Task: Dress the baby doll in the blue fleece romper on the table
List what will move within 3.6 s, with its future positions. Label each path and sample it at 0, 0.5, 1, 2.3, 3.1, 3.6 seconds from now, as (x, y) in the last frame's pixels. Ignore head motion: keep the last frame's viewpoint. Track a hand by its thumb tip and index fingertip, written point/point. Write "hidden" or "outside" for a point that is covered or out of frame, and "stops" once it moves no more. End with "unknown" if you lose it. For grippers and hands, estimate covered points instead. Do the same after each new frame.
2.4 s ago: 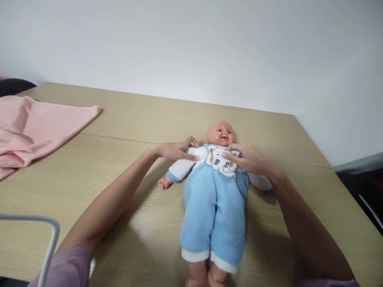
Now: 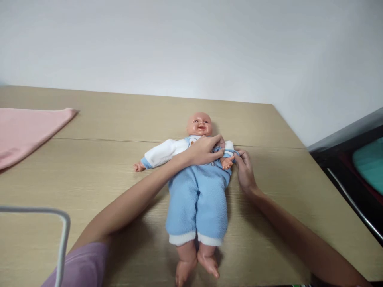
left hand: (223, 151)/(224, 149) (219, 139)/(218, 137) (211, 140)/(214, 137) (215, 140)/(215, 137) (229, 161)/(229, 150) (229, 144)/(229, 133)
right hand: (234, 154)/(233, 159) (228, 143)/(229, 149) (222, 135)/(218, 144) (226, 168)/(225, 163) (243, 166)/(248, 155) (229, 171)/(229, 157)

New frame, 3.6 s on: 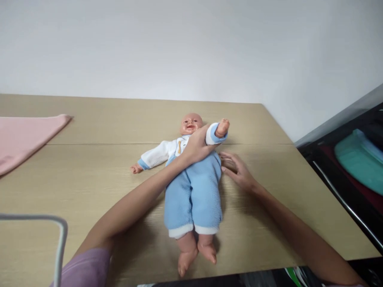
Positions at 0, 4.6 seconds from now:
right hand: (221, 167)/(221, 155) (194, 159)/(193, 153)

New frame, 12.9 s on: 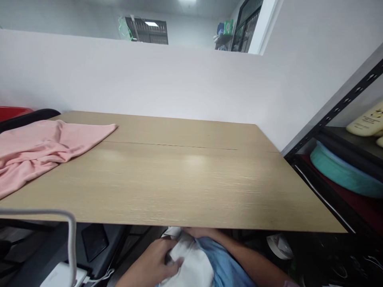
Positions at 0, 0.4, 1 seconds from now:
left hand: (180, 260)/(178, 257) (172, 265)/(172, 257) (177, 252)/(173, 253)

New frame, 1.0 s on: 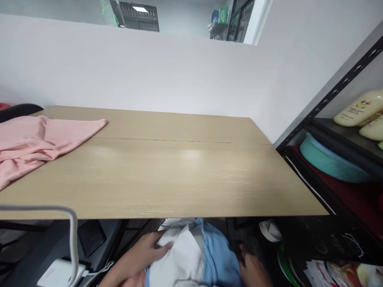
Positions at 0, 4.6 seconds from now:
right hand: (237, 256)/(234, 251) (246, 238)/(240, 250)

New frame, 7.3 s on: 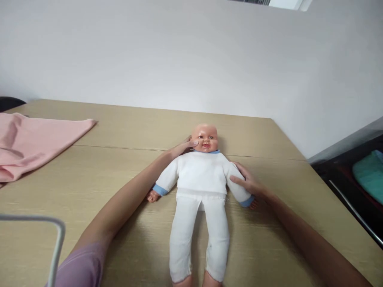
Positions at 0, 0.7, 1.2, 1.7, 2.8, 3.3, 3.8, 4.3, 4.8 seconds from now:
baby doll: (202, 195) (203, 185) (203, 183) (203, 184) (203, 182) (206, 184) stops
blue fleece romper: outside outside outside outside outside outside outside (241, 283) outside
right hand: (228, 176)/(226, 162) (236, 170)/(235, 163) (236, 169)/(234, 164) (236, 169)/(234, 165) (236, 167)/(238, 161) (244, 164)/(248, 164) unknown

